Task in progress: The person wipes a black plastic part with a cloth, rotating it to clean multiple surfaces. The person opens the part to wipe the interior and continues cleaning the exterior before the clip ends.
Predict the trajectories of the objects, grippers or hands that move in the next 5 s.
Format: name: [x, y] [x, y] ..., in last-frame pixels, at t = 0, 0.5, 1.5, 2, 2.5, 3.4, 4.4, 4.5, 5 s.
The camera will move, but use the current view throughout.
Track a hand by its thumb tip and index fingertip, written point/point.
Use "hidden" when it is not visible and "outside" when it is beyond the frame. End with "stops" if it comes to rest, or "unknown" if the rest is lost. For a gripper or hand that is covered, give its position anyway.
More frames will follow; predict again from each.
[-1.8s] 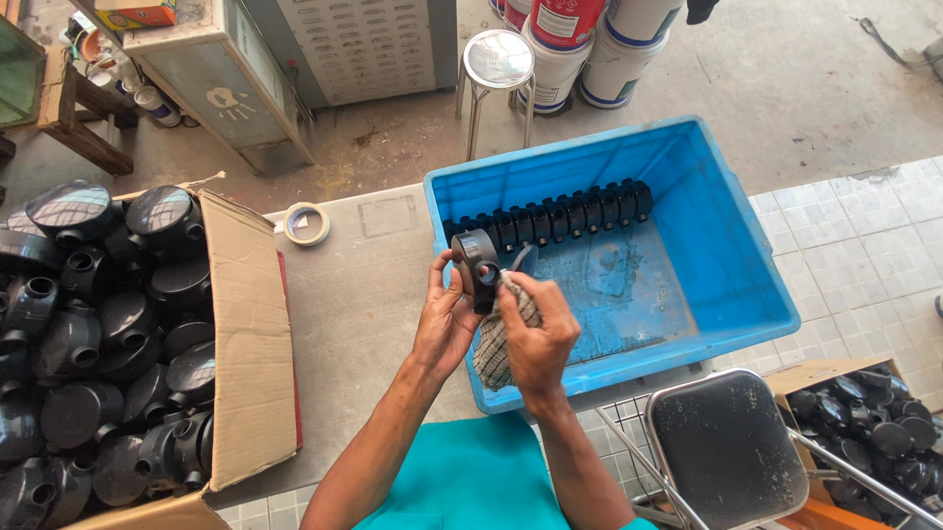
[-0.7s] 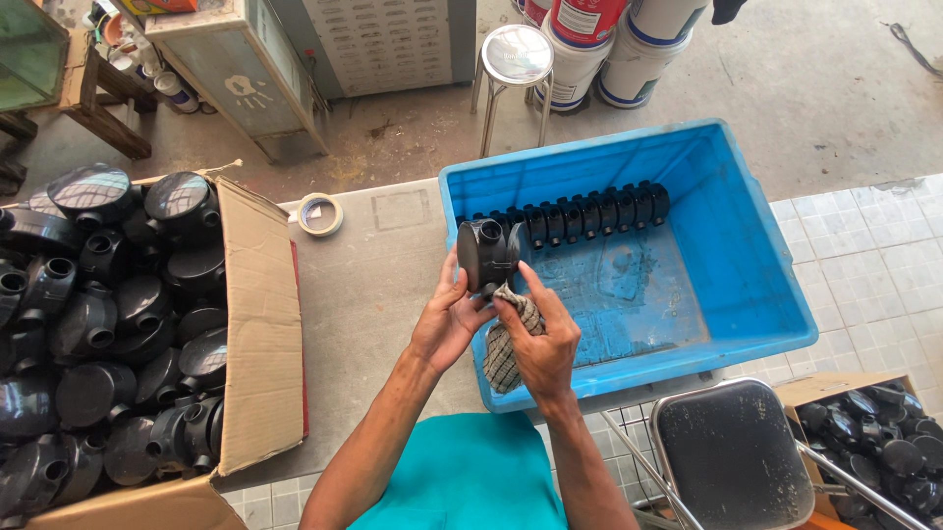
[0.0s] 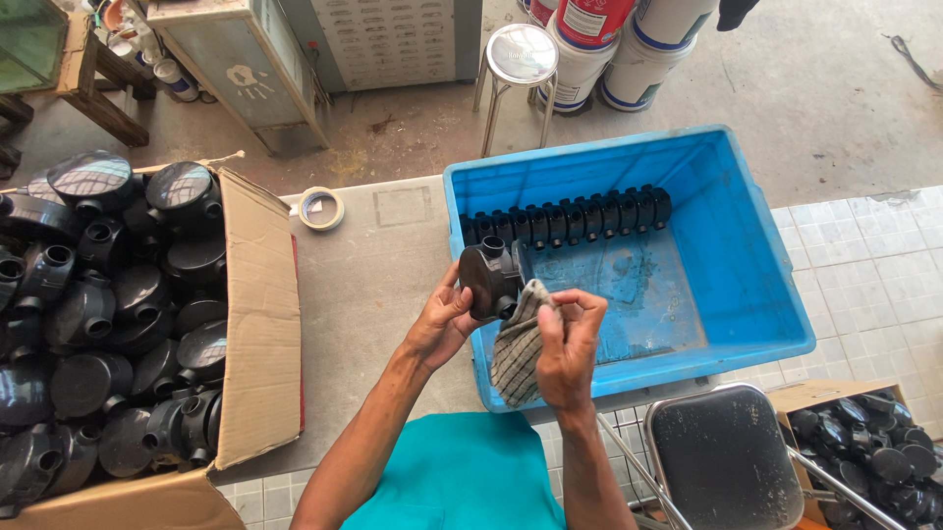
checked beige cloth: [519, 347] [539, 339] [545, 350] [544, 341] [545, 350] [524, 334] [514, 327] [511, 331] [499, 331]
left hand: [474, 293]/[477, 262] [477, 291]/[471, 249] [473, 286]/[466, 244] [471, 285]/[466, 245] [477, 289]/[470, 248] [475, 286]/[460, 247] [475, 280]/[459, 244] [473, 280]/[459, 248] [473, 278]/[468, 251]
right hand: [545, 313]/[558, 306] [513, 304]/[508, 281] [521, 306]/[514, 295] [531, 299]/[528, 289] [523, 299]/[525, 295] [522, 298]/[525, 290] [517, 298]/[519, 291] [512, 298]/[514, 290] [502, 305]/[502, 298]

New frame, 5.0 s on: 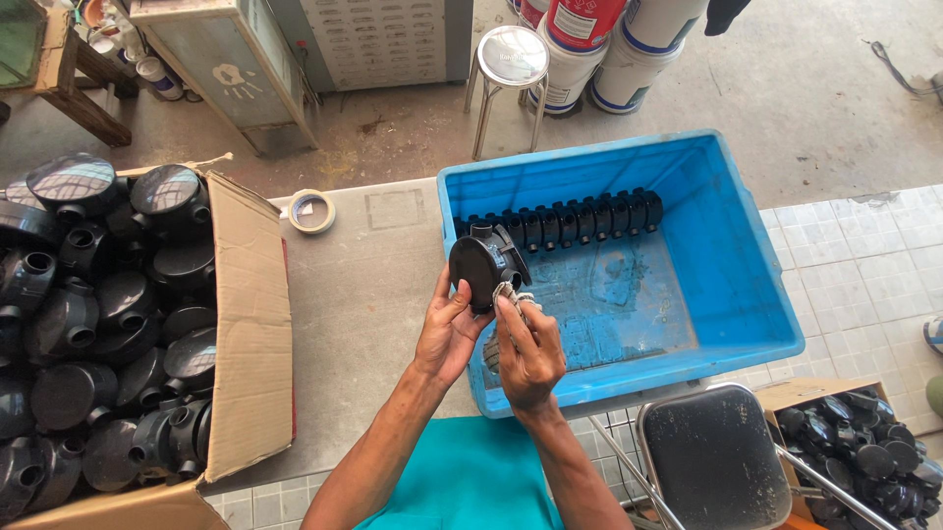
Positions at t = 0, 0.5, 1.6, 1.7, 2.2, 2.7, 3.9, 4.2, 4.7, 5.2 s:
checked beige cloth: [497, 339] [493, 353] [515, 346] [526, 351] [480, 363] [491, 353] [487, 341] [487, 350] stops
left hand: [469, 285]/[464, 257] [460, 284]/[461, 256] [458, 292]/[464, 261] [455, 293]/[462, 263] [451, 293]/[457, 260] [462, 295]/[466, 265] [470, 295]/[474, 271] [465, 288]/[470, 264] [469, 292]/[477, 269] [469, 295]/[465, 267]
right hand: [500, 313]/[500, 306] [500, 314]/[505, 303] [506, 299]/[502, 289] [505, 300]/[498, 290] [505, 319]/[500, 303] [518, 304]/[512, 293] [493, 317]/[492, 303] [493, 323]/[489, 309] [507, 309]/[513, 292] [496, 310]/[497, 296]

